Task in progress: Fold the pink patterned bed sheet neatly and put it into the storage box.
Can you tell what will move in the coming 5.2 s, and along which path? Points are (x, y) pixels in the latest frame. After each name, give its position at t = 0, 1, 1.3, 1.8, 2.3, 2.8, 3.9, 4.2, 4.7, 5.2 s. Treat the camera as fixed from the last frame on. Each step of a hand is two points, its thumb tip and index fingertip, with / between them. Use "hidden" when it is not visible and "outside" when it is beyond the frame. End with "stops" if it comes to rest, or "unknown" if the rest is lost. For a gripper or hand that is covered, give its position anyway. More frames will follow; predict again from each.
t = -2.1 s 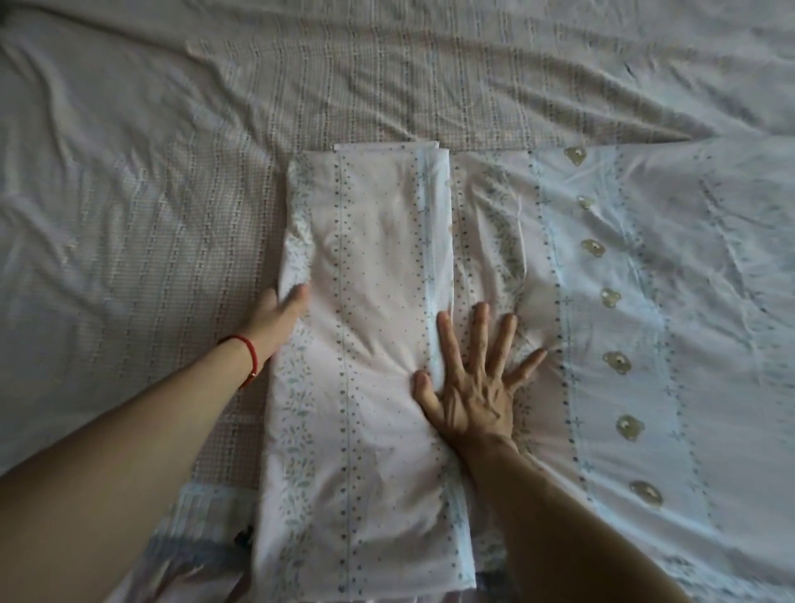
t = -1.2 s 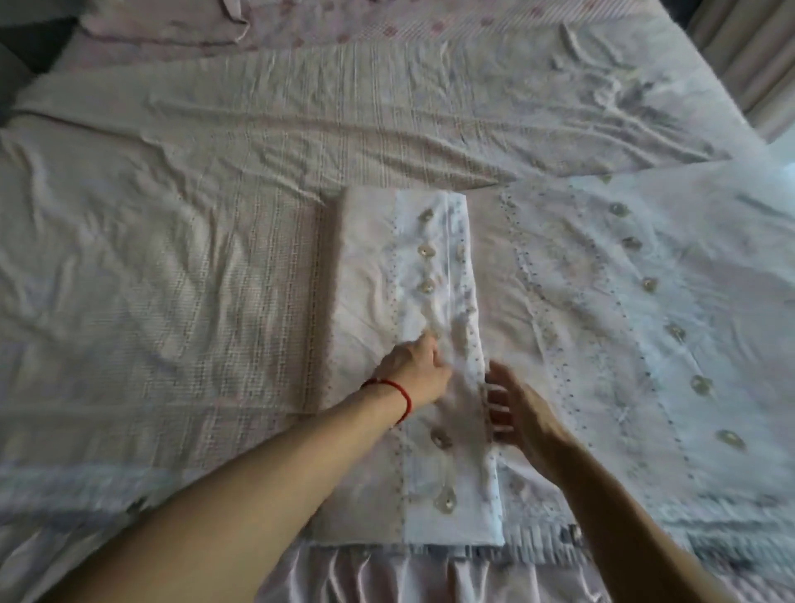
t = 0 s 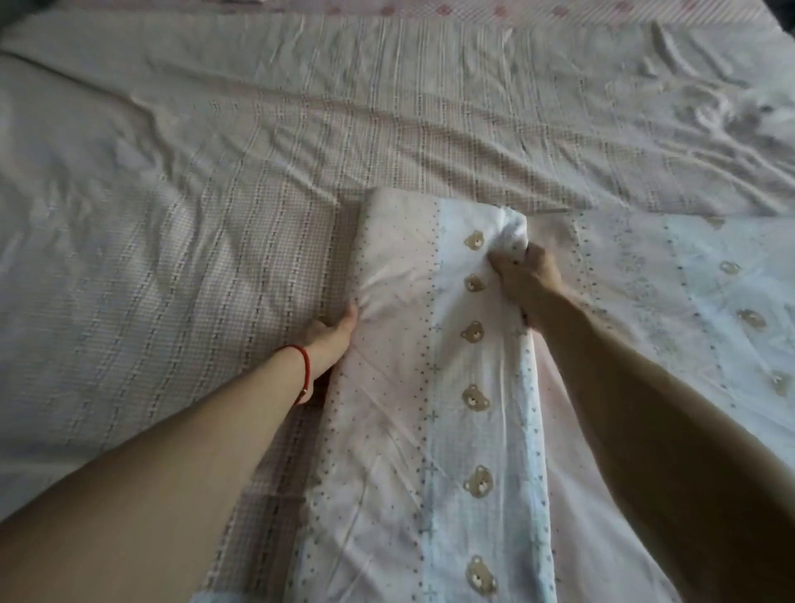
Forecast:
pink patterned bed sheet: (534, 410) (567, 444) (598, 469) (685, 525) outside outside (773, 326) (780, 320) outside (794, 442)
left hand: (354, 294)/(328, 321) (347, 294)/(339, 323) (356, 433)/(316, 413) (416, 436)/(371, 393) outside (644, 534)/(658, 467) (592, 264)/(567, 225) (585, 264)/(566, 221) (592, 261)/(569, 220) (615, 304)/(576, 262)
right hand: (489, 245)/(498, 249) (410, 357)/(429, 304) (428, 569)/(453, 485) (526, 546)/(495, 471) outside outside (662, 254)/(678, 217) (661, 251)/(682, 211) (669, 368)/(675, 319) (671, 367)/(688, 315)

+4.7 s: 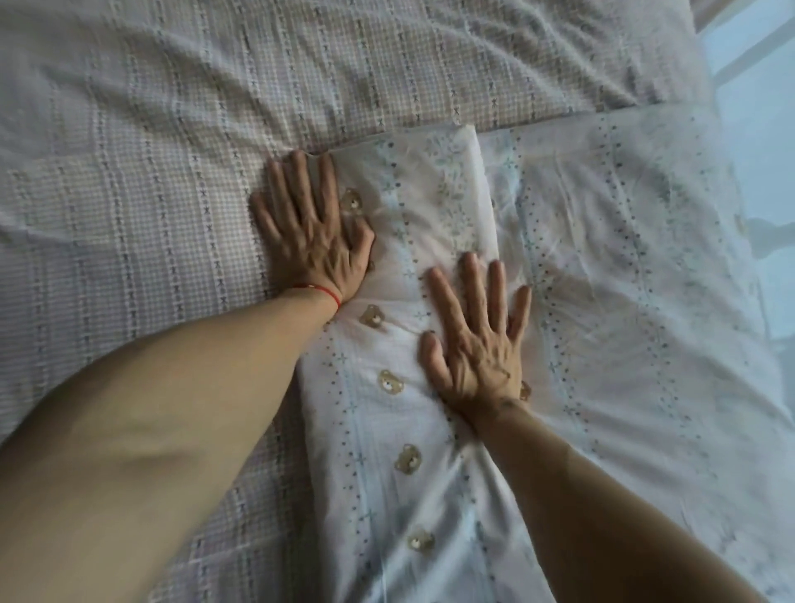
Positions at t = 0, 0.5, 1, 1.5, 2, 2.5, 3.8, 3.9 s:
pink patterned bed sheet: (534, 361) (530, 381) (566, 422) (685, 508) outside (711, 423) hidden hidden
left hand: (352, 217)/(319, 164) (365, 279)/(328, 226) (353, 473)/(293, 431) (505, 460)/(471, 407) outside/(756, 345) (584, 376)/(578, 335) unknown
right hand: (426, 336)/(438, 274) (430, 333)/(445, 271) (510, 550)/(519, 480) (586, 509)/(550, 487) outside (754, 507)/outside unknown

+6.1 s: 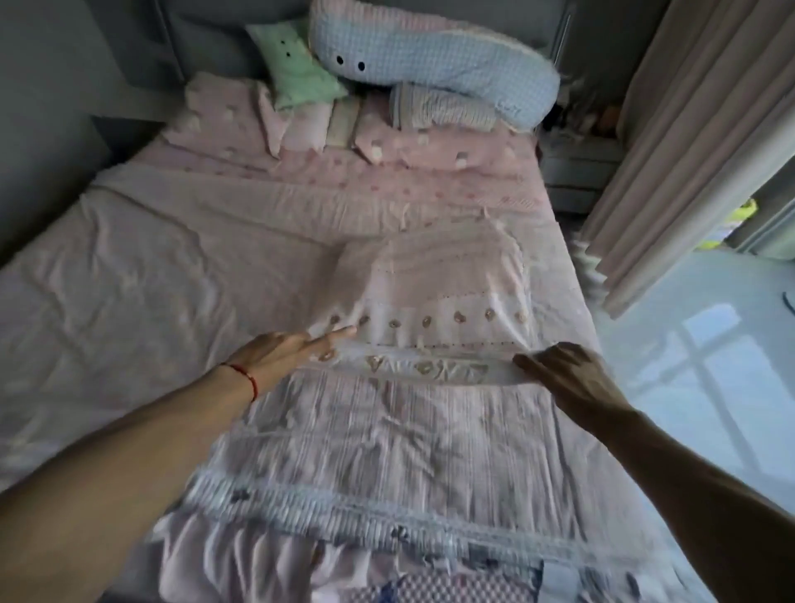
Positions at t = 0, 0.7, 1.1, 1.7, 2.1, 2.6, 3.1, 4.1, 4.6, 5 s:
pink patterned bed sheet: (429, 305) (407, 456) (403, 465) (405, 424) (407, 427) (405, 421) (406, 424) (399, 410) stops
left hand: (316, 345)/(335, 321) outside (308, 529)/(334, 474) (395, 361)/(400, 341) (410, 344)/(408, 339) (410, 343)/(408, 335) (408, 344)/(404, 339) (356, 303)/(357, 279) (350, 297)/(344, 286) unknown
right hand: (550, 358)/(527, 340) outside (481, 538)/(482, 493) (473, 382)/(484, 363) (469, 386)/(483, 365) (496, 305)/(501, 298) (462, 317)/(471, 323) (460, 316)/(473, 320) (478, 314)/(486, 310) unknown

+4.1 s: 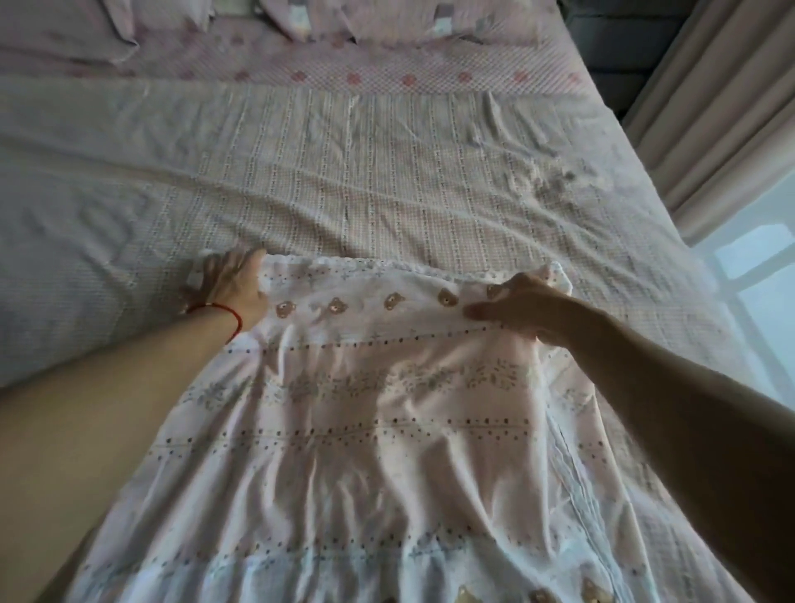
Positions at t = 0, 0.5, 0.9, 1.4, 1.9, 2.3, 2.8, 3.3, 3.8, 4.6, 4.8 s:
pink patterned bed sheet: (366, 472) (365, 470) (364, 464) (363, 458) (366, 456) (370, 475) (380, 531) (380, 531) (380, 531) (372, 532) (370, 464)
left hand: (257, 296)/(254, 247) (248, 283)/(236, 263) unknown
right hand: (463, 307)/(489, 311) (499, 299)/(515, 288) unknown

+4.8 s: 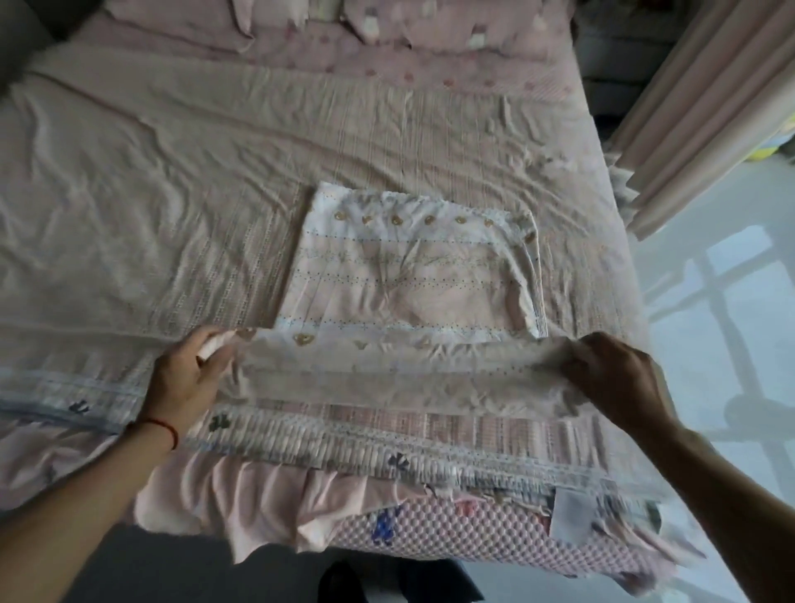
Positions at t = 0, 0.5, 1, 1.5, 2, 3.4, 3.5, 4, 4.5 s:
pink patterned bed sheet: (410, 311) (421, 321) (420, 314) (417, 340) (403, 395) (412, 351) (414, 349) (394, 313) (358, 323)
left hand: (232, 347)/(234, 336) (300, 276)/(280, 284) (275, 299)/(272, 316) (268, 337)/(267, 368) (233, 394)/(219, 376) (425, 300)/(430, 275) (425, 300)/(430, 276) (370, 267)/(386, 277) (302, 298)/(296, 302)
right hand: (569, 360)/(578, 360) (508, 296)/(524, 300) (538, 297)/(551, 328) (535, 394)/(536, 416) (561, 471)/(575, 489) (521, 311)/(526, 343) (522, 306)/(525, 338) (396, 238)/(416, 230) (332, 276)/(346, 261)

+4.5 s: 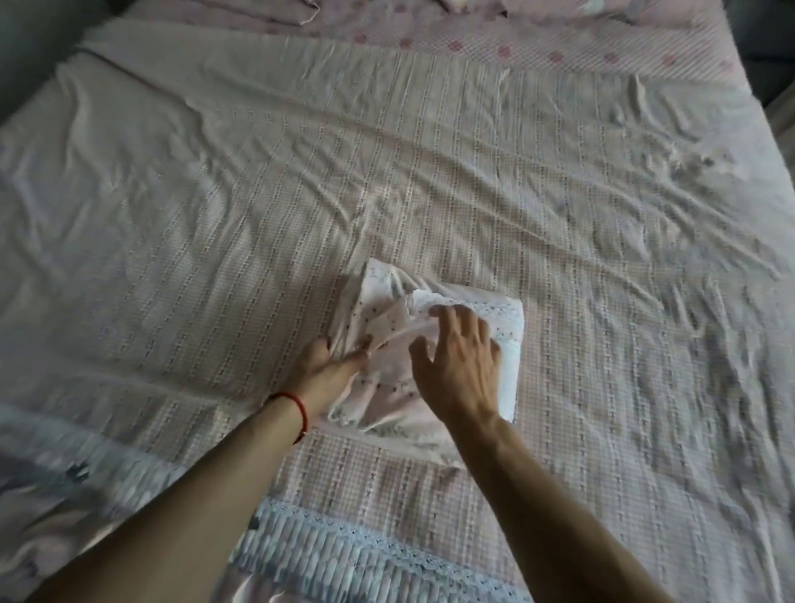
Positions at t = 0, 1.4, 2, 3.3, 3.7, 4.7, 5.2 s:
pink patterned bed sheet: (422, 361) (415, 363) (358, 475) hidden hidden outside outside
left hand: (368, 352)/(359, 357) (380, 304)/(349, 331) (244, 371)/(232, 404) unknown
right hand: (416, 332)/(434, 306) (427, 334)/(454, 303) (444, 440)/(435, 440) unknown

